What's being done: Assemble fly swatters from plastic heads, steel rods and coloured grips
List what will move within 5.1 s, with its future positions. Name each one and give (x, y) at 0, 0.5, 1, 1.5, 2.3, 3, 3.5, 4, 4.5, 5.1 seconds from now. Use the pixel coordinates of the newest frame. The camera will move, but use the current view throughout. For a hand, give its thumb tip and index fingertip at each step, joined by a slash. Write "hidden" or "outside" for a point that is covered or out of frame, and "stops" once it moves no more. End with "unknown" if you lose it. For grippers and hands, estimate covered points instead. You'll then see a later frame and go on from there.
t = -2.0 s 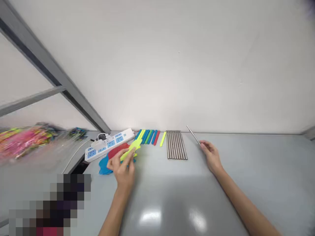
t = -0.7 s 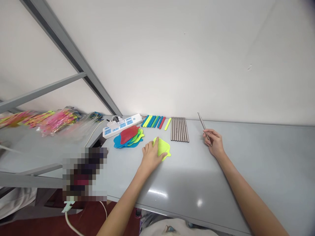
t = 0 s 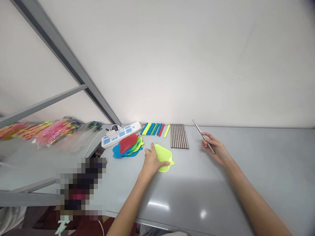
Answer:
neon yellow swatter head: (162, 158) (164, 147) (166, 149) (165, 149) (166, 150) (170, 153) (173, 158) (176, 159) (185, 174) (185, 179)
steel rod: (204, 136) (212, 133) (204, 139) (203, 140) (202, 142) (205, 143) (206, 143) (209, 141) (227, 138) (231, 142)
left hand: (169, 163)/(153, 143) (159, 144)/(163, 141) (159, 145)/(164, 143) (162, 147)/(164, 144) (164, 148)/(166, 145) (168, 150)/(172, 147) (175, 156)/(176, 150) (177, 156)/(177, 148) (189, 167)/(189, 160) (189, 171)/(188, 162)
right hand: (207, 139)/(203, 135) (217, 135)/(214, 132) (209, 138)/(202, 135) (207, 139)/(201, 139) (205, 140)/(199, 141) (207, 140)/(203, 143) (207, 140)/(203, 144) (210, 138)/(208, 142) (232, 118)/(239, 138) (238, 122)/(243, 142)

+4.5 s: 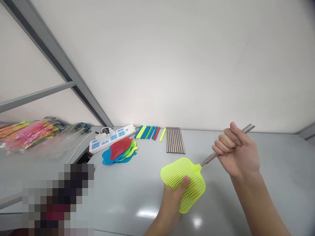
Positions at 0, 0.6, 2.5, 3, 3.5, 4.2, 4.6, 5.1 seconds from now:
neon yellow swatter head: (184, 184) (184, 191) (149, 171) (149, 170) (149, 171) (211, 190) (228, 195) (192, 183)
steel rod: (228, 145) (231, 149) (179, 139) (179, 139) (178, 138) (221, 146) (224, 147) (206, 139)
neon yellow grip: (162, 134) (162, 134) (162, 134) (162, 134) (162, 134) (162, 134) (163, 133) (174, 158)
left hand: (189, 176)/(187, 167) (189, 181)/(187, 170) (154, 165)/(149, 157) (155, 164)/(150, 156) (154, 164)/(150, 156) (165, 147)/(167, 144) (164, 137)/(166, 137) (174, 160)/(174, 165)
right hand: (232, 125)/(240, 146) (239, 129)/(244, 150) unknown

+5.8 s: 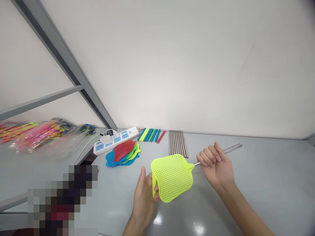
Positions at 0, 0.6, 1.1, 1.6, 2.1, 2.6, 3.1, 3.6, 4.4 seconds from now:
neon yellow swatter head: (172, 177) (174, 186) (175, 187) (181, 182) (248, 204) (245, 133) (182, 148) (193, 153) (183, 163)
steel rod: (218, 155) (218, 159) (219, 160) (221, 160) (221, 150) (219, 168) (220, 196) (224, 205) (216, 194)
neon yellow grip: (154, 184) hidden hidden hidden (164, 177) (170, 180) (178, 165) (179, 170) hidden
left hand: (152, 168)/(161, 182) (171, 177)/(171, 174) (172, 176)/(173, 172) (175, 171)/(179, 168) (165, 169)/(172, 167) (172, 173)/(178, 169) (181, 163)/(185, 158) (182, 167)/(187, 164) (176, 172)/(176, 183)
right hand: (214, 144)/(218, 161) (215, 149)/(218, 167) (214, 151)/(216, 168) (212, 155)/(210, 162) (223, 154)/(224, 139) (227, 154)/(224, 162) (208, 179)/(200, 180) (214, 182)/(207, 189) (207, 187)/(201, 183)

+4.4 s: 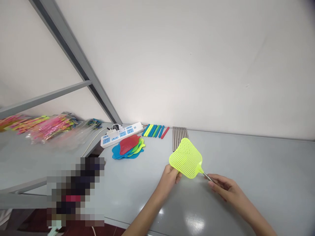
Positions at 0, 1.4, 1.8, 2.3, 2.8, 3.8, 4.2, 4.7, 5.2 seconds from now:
neon yellow swatter head: (186, 158) (235, 126) (222, 127) (224, 137) (218, 123) (219, 123) (216, 124) (212, 122) (214, 125)
steel rod: (219, 188) (208, 159) (203, 159) (205, 167) (200, 161) (204, 159) (202, 158) (199, 159) (196, 159)
neon yellow grip: hidden (187, 183) (187, 184) (190, 191) (191, 187) (194, 185) (191, 182) (191, 187) (186, 182)
left hand: (180, 166)/(180, 176) (190, 182)/(195, 181) (190, 179)/(195, 184) (192, 183)/(197, 192) (192, 181)/(194, 194) (191, 175)/(197, 193) (192, 180)/(193, 196) (191, 180)/(191, 201) (191, 180)/(186, 195)
right hand: (210, 181)/(204, 178) (214, 145)/(217, 156) (202, 150)/(205, 162) (207, 146)/(214, 159) (201, 135)/(208, 151) (202, 137)/(209, 153) (199, 139)/(203, 150) (196, 131)/(205, 148) (195, 134)/(201, 151)

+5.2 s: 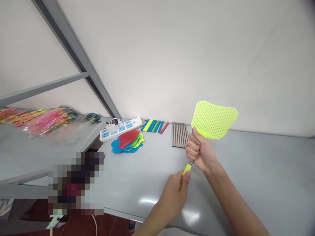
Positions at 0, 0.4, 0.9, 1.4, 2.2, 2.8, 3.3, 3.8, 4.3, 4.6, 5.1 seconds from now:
neon yellow swatter head: (214, 120) (210, 121) (208, 118) (199, 121) (197, 123) (196, 125) (194, 126) (190, 124) (189, 132) (191, 129) (189, 131)
steel rod: (194, 153) (193, 153) (191, 152) (186, 151) (184, 156) (188, 164) (188, 167) (184, 160) (183, 166) (185, 169) (183, 168)
neon yellow grip: (185, 175) (183, 175) (182, 174) (178, 173) (176, 177) (184, 190) (184, 195) (180, 192) (179, 191) (181, 195) (180, 196)
left hand: (189, 173)/(184, 187) (186, 173)/(183, 187) (185, 171)/(181, 185) (182, 170)/(176, 183) (181, 173)/(181, 183) (184, 183)/(188, 197) (182, 188)/(187, 204) (185, 181)/(186, 191) (177, 180)/(182, 196) (178, 183)/(182, 202) (176, 181)/(180, 201)
right hand: (195, 128)/(200, 145) (191, 132)/(195, 147) (202, 130)/(196, 131) (193, 134)/(188, 140) (185, 138)/(191, 151) (184, 143)/(191, 159) (184, 144)/(192, 161) (186, 141)/(180, 153) (186, 144)/(187, 155) (188, 144)/(190, 158) (187, 146)/(187, 159)

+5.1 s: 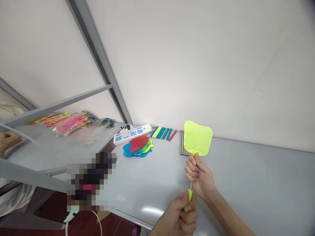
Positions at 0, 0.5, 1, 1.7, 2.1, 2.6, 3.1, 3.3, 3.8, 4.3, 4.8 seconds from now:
neon yellow swatter head: (198, 138) (200, 138) (195, 135) (173, 136) (150, 156) (160, 161) (163, 157) (162, 157) (164, 159) (172, 160) (173, 157)
steel rod: (192, 174) (193, 171) (190, 167) (188, 168) (182, 167) (190, 168) (190, 166) (189, 166) (191, 165) (199, 162) (201, 160)
neon yellow grip: (188, 203) (186, 195) (185, 196) (199, 197) (205, 177) (214, 175) (214, 175) (212, 175) (216, 172) (224, 165) (225, 163)
left hand: (184, 187)/(188, 209) (185, 182)/(189, 201) (187, 180)/(195, 188) (195, 179)/(196, 181) (187, 163)/(190, 168) (184, 158)/(192, 166) (171, 157)/(180, 158) (172, 157)/(181, 159) (175, 158)/(182, 158) (180, 161)/(185, 164) (185, 165)/(188, 167)
right hand: (196, 153)/(196, 165) (199, 154)/(196, 164) (193, 151)/(189, 157) (189, 157)/(178, 158) (210, 176)/(202, 179) (218, 172)/(209, 176) (217, 173)/(210, 176) (216, 173)/(209, 177) (220, 168)/(212, 170) (231, 163)/(223, 161) (229, 162)/(223, 158)

